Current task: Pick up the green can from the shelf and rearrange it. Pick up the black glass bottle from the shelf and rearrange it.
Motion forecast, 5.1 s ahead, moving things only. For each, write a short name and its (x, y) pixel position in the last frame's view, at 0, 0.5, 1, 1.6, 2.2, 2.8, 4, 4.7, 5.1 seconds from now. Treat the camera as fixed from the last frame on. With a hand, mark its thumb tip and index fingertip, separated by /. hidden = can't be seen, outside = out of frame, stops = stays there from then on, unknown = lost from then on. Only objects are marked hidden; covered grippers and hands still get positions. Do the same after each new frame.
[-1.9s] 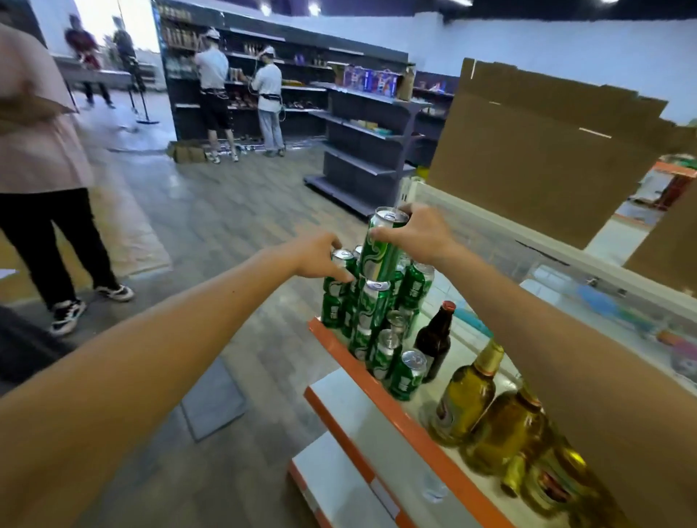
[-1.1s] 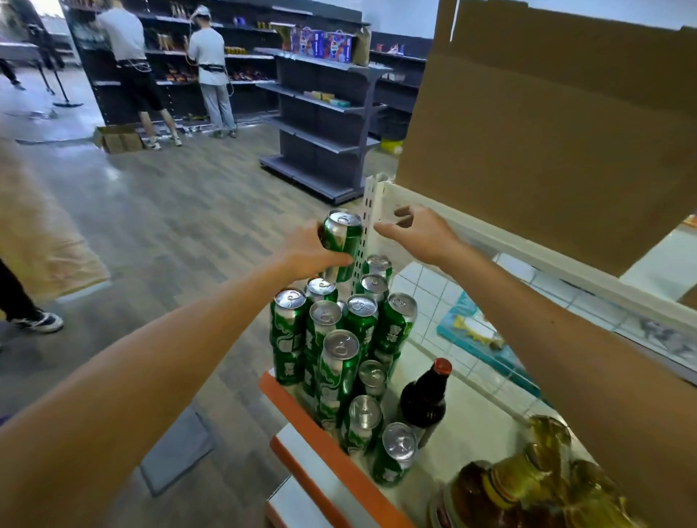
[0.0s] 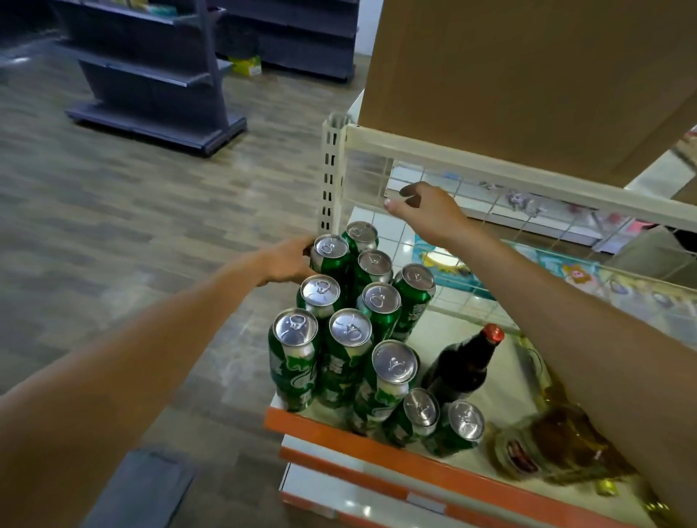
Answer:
left hand: (322, 281)/(333, 248) (314, 291)/(328, 258) (313, 288)/(332, 253) (308, 293)/(333, 258) (306, 294)/(327, 265) (289, 275)/(313, 242) outside outside outside
right hand: (385, 200)/(401, 192) (369, 204)/(386, 196) (339, 213)/(358, 199) (339, 217)/(358, 204) (340, 222)/(359, 209) (344, 226)/(366, 211) outside outside outside

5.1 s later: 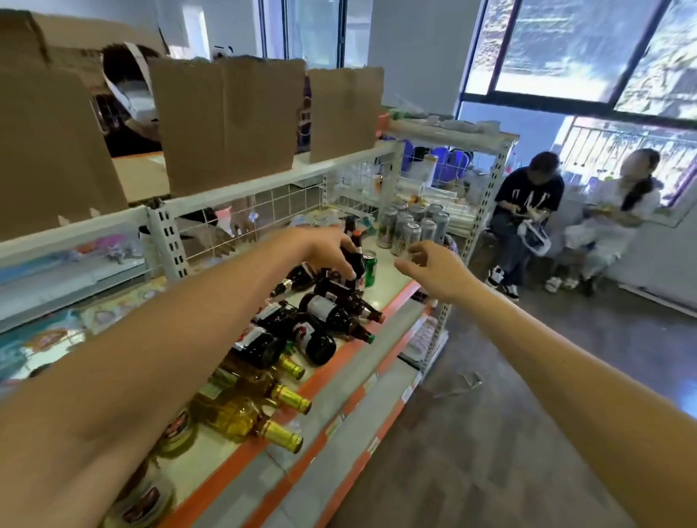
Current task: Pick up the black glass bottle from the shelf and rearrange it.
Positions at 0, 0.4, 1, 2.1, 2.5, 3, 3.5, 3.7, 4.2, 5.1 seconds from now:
green can: hidden hidden (375, 238) (352, 254) (364, 245) (381, 211) (319, 198) (259, 228) outside hidden
left hand: (357, 276)/(356, 250) (400, 246)/(393, 226) (382, 220)/(375, 210) (360, 229)/(351, 228) (359, 219)/(350, 219) (361, 207)/(347, 202) (310, 210)/(279, 199) (250, 254)/(202, 242) unknown
right hand: (393, 261)/(410, 250) (426, 240)/(433, 232) (392, 228)/(398, 226) (356, 259)/(361, 255) (363, 244)/(369, 240) (377, 207)/(380, 194) (324, 186)/(318, 164) (269, 218)/(255, 187) outside unknown

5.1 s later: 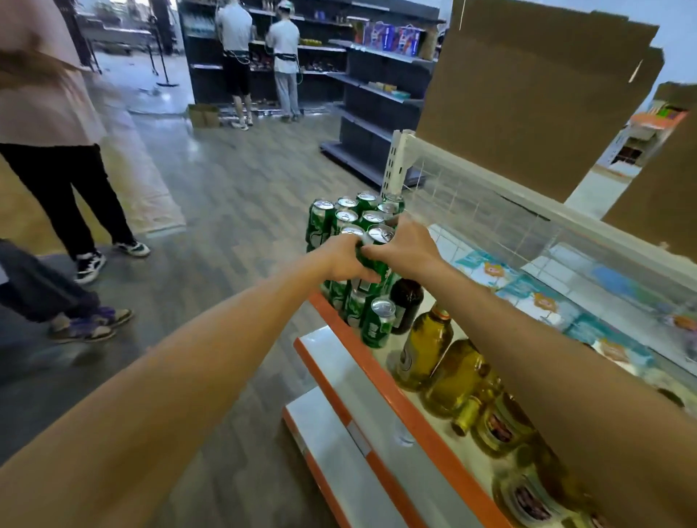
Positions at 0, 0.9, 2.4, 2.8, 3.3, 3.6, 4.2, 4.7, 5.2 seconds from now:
left hand: (380, 281)/(366, 260) (379, 285)/(358, 269) (696, 304)/(653, 269) outside unknown
right hand: (361, 248)/(387, 229) (395, 234)/(415, 223) outside unknown

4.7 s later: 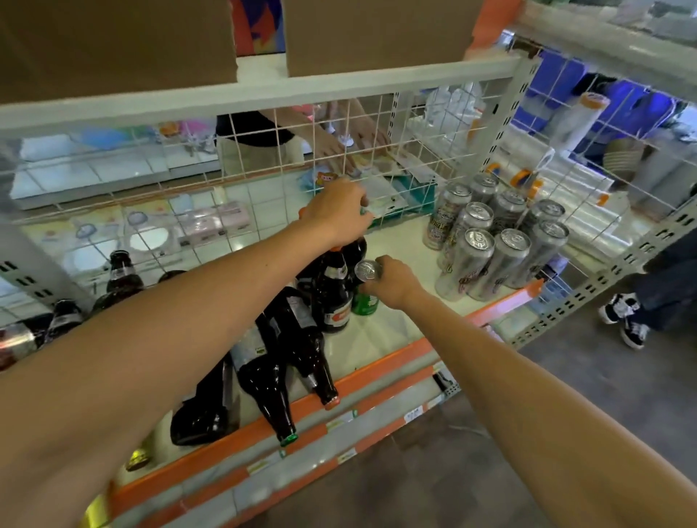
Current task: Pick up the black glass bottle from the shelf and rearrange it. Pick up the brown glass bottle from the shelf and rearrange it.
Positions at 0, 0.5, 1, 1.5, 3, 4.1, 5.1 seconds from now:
green can: (366, 288) (383, 292) (408, 312) outside hidden hidden hidden
left hand: (369, 213)/(364, 204) (367, 208)/(362, 198) (332, 277)/(310, 258) outside unknown
right hand: (360, 289)/(377, 272) (375, 288)/(398, 269) (393, 299)/(421, 255) outside/(27, 316) unknown

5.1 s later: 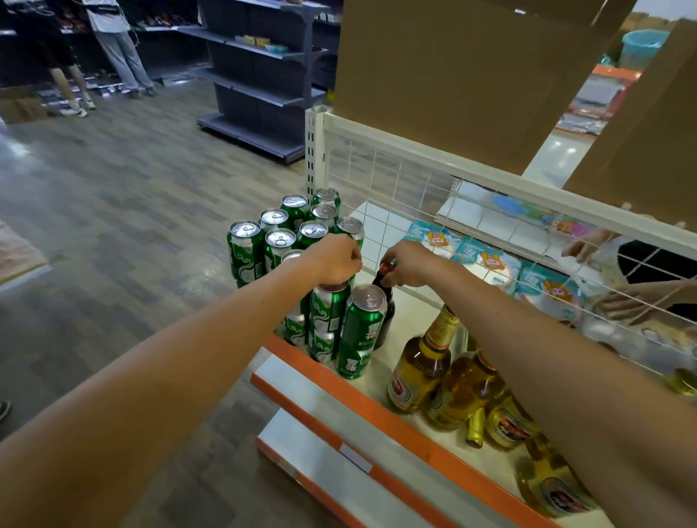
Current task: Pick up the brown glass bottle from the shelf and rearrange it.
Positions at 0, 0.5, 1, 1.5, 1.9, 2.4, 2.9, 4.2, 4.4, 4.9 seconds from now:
brown glass bottle with red cap: (382, 305) (390, 302) (474, 196) outside outside hidden outside outside outside outside
left hand: (355, 261)/(356, 265) (357, 255)/(354, 263) (465, 254)/(451, 208) outside/(664, 287) outside unknown
right hand: (382, 285)/(385, 270) (389, 271)/(407, 269) (507, 106)/(535, 121) outside unknown

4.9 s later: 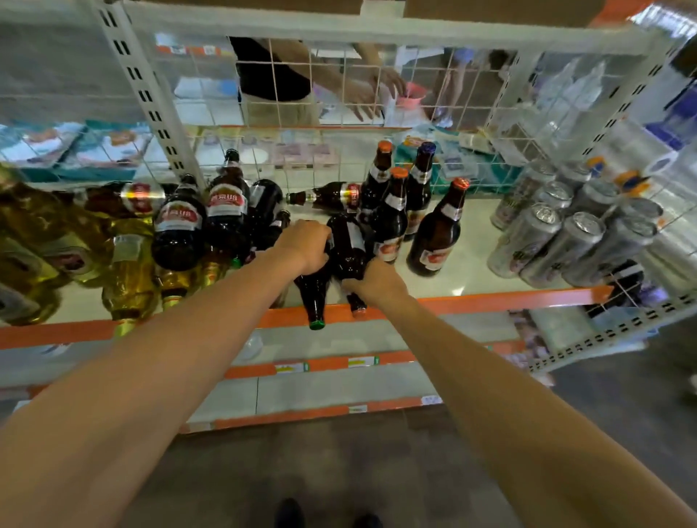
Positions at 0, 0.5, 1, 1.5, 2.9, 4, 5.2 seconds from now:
dark glass bottle with orange cap: (348, 255) (352, 248) (349, 240) (345, 221) (328, 214) stops
black glass bottle with green cap: (314, 285) (314, 285) (314, 285) (314, 285) (342, 254) (363, 262) (363, 262)
left hand: (325, 254)/(326, 240) (338, 259)/(337, 240) (356, 257)/(335, 240) (350, 235)/(334, 220) (335, 287)/(321, 267) (202, 193)/(191, 198) (240, 204)/(221, 196)
right hand: (342, 284)/(363, 280) (355, 264)/(372, 265) (353, 204)/(361, 201) (352, 183)/(358, 174) (344, 233)/(363, 234) (231, 150)/(255, 156) (211, 158)/(235, 152)

